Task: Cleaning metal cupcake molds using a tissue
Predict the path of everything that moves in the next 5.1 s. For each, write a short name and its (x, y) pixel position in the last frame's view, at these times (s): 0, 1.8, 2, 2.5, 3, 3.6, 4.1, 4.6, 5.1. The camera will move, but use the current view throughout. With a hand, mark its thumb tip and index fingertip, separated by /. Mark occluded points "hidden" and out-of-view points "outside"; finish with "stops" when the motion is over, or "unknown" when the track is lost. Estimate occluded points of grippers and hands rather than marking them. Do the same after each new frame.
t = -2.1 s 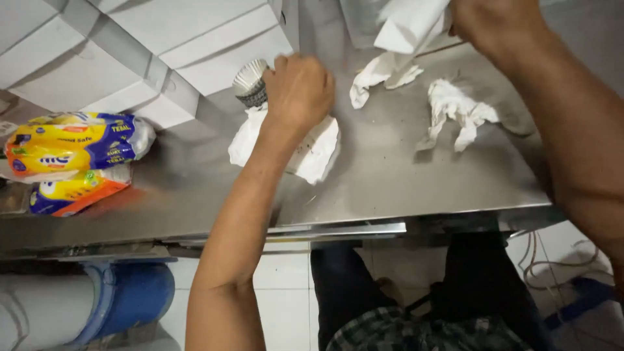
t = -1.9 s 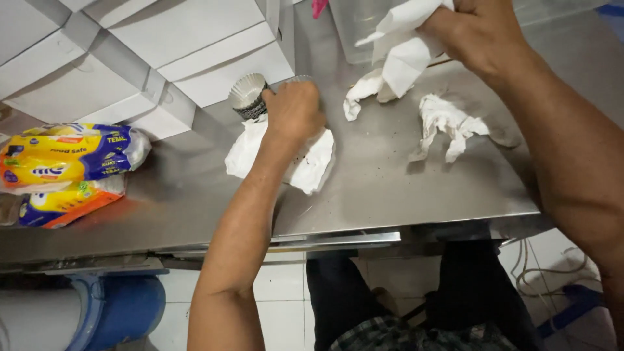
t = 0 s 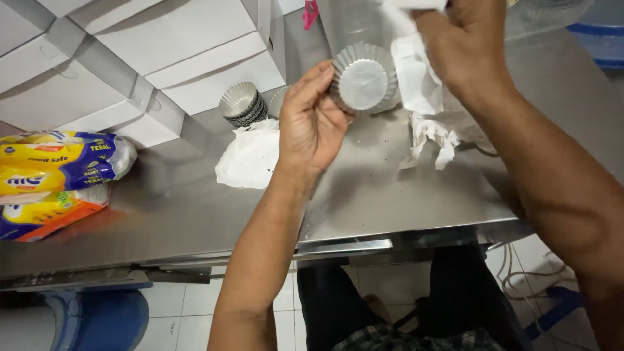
white wiping tissue: (416, 63) (321, 107) (421, 20) (340, 82) (348, 61) (400, 35) (323, 90) (317, 101) (325, 85)
fluted metal cupcake mold: (365, 79) (337, 97) (340, 110) (365, 124) (359, 107) (357, 111) (334, 111) (332, 102) (328, 113)
left hand: (332, 72)/(338, 65) (314, 70)/(324, 81) (324, 71)/(344, 86) (344, 76)/(380, 103) (333, 68)/(386, 109) (319, 68)/(374, 101) (314, 60)/(328, 78) (316, 64)/(325, 90) (317, 65)/(330, 93)
right hand: (414, 3)/(416, 15) (343, 129)/(350, 113) (393, 44)/(412, 19) (354, 103)/(365, 98) (356, 78)/(372, 100) (398, 39)/(405, 35) (323, 147)/(318, 113) (321, 158)/(324, 125) (352, 143)/(326, 107)

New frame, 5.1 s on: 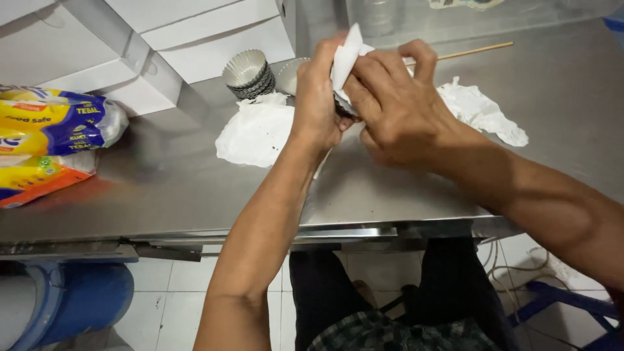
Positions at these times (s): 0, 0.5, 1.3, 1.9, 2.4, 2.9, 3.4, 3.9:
white wiping tissue: (347, 59) (344, 81) (345, 70) (372, 72) (348, 83) (354, 72) (351, 80) (342, 84)
fluted metal cupcake mold: (347, 90) (356, 80) (352, 87) (362, 101) (349, 101) (350, 101) (352, 96) (351, 79)
right hand: (369, 125)/(346, 83) (359, 140)/(346, 99) (372, 121)/(349, 87) (405, 86)/(385, 60) (341, 133)/(354, 97) (361, 131)/(359, 102) (368, 119)/(360, 106) (354, 126)/(345, 100)

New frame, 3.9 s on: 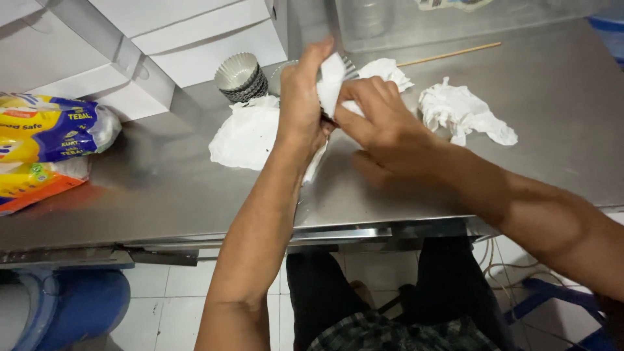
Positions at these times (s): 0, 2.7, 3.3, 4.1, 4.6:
white wiping tissue: (332, 85) hidden (356, 9) (381, 16) outside
left hand: (334, 42)/(344, 72) outside (375, 20)/(369, 22) (390, 33)/(377, 42) (347, 25)/(330, 46)
right hand: (345, 126)/(337, 100) (441, 32)/(444, 38) outside (411, 24)/(417, 27) outside

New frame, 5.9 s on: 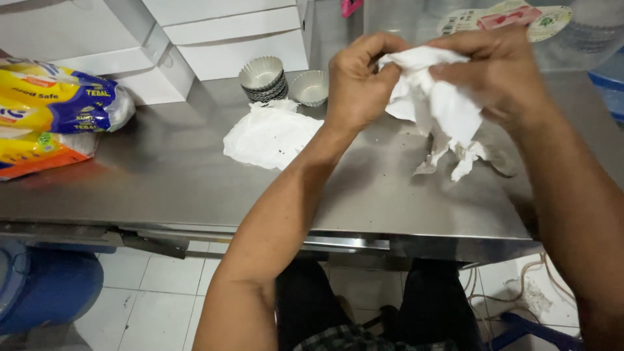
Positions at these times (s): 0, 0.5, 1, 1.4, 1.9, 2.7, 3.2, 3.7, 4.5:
white wiping tissue: (434, 93) (443, 76) (416, 56) (440, 54) (419, 73) (397, 61) (401, 75) (480, 41) (357, 108)
fluted metal cupcake mold: (310, 88) (310, 88) (310, 88) (336, 77) (369, 64) (382, 70) (389, 94) (390, 84) (361, 83)
left hand: (397, 62)/(408, 49) (404, 73)/(398, 64) (403, 64)/(409, 69) (327, 88)/(322, 91) (353, 59)/(351, 64) (382, 62)/(381, 67) (391, 54)/(403, 59) (370, 48)/(400, 54) (348, 50)/(352, 72)
right hand: (430, 78)/(425, 44) (445, 49)/(460, 44) (413, 76)/(423, 46) (441, 63)/(448, 44) (423, 62)/(427, 24) (405, 60)/(406, 24) (425, 56)/(415, 58) (474, 12)/(494, 7) (362, 138)/(353, 107)

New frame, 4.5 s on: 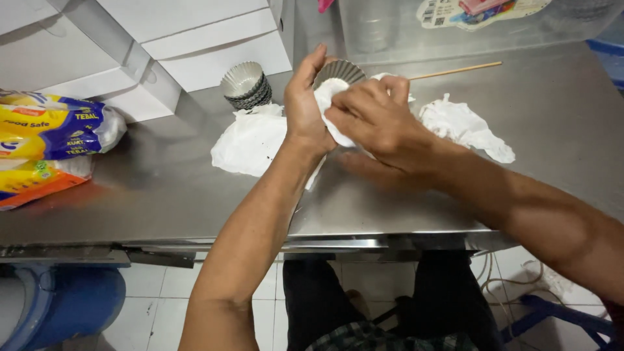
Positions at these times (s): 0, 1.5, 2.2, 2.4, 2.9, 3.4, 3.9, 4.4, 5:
white wiping tissue: (336, 109) (334, 94) (339, 96) (337, 109) (339, 93) (338, 106) (335, 95) (343, 101) (341, 98)
fluted metal cupcake mold: (341, 82) (344, 94) (347, 96) (342, 85) (343, 100) (340, 83) (345, 91) (346, 90) (346, 105)
left hand: (325, 48)/(331, 71) (336, 60)/(339, 72) (338, 63)/(343, 73) (333, 61)/(343, 72) (338, 60)/(343, 72) (333, 59)/(341, 69) (335, 60)/(337, 74) (337, 62)/(342, 72) (343, 66)/(345, 78)
right hand: (345, 140)/(334, 108) (353, 136)/(341, 97) (363, 141)/(346, 103) (362, 133)/(349, 113) (366, 134)/(344, 97) (355, 145)/(343, 107) (362, 138)/(345, 106) (367, 141)/(349, 104) (369, 128)/(347, 98)

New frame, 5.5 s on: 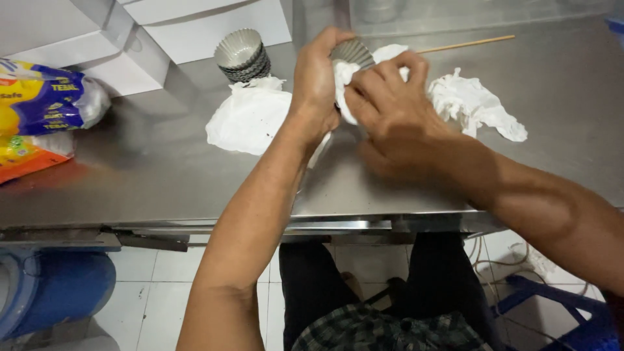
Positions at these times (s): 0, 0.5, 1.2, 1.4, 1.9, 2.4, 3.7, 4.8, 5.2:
white wiping tissue: (345, 88) (348, 72) (368, 71) (407, 52) (340, 84) (370, 66) (352, 82) (427, 31) outside
fluted metal cupcake mold: (352, 62) (353, 78) (352, 78) (346, 66) (352, 58) (352, 71) (344, 58) (380, 40) (403, 31)
left hand: (351, 36)/(354, 48) (349, 35)/(355, 44) (354, 29)/(358, 41) (331, 20)/(347, 29) (335, 26)/(350, 39) (345, 25)/(355, 31) (331, 20)/(343, 33) (350, 14)/(382, 22) (378, 29)/(382, 40)
right hand: (375, 116)/(353, 85) (372, 116)/(354, 72) (402, 84)/(383, 62) (417, 81)/(398, 60) (354, 129)/(351, 87) (381, 86)/(385, 80) (353, 115)/(352, 77) (392, 67)/(399, 65) outside

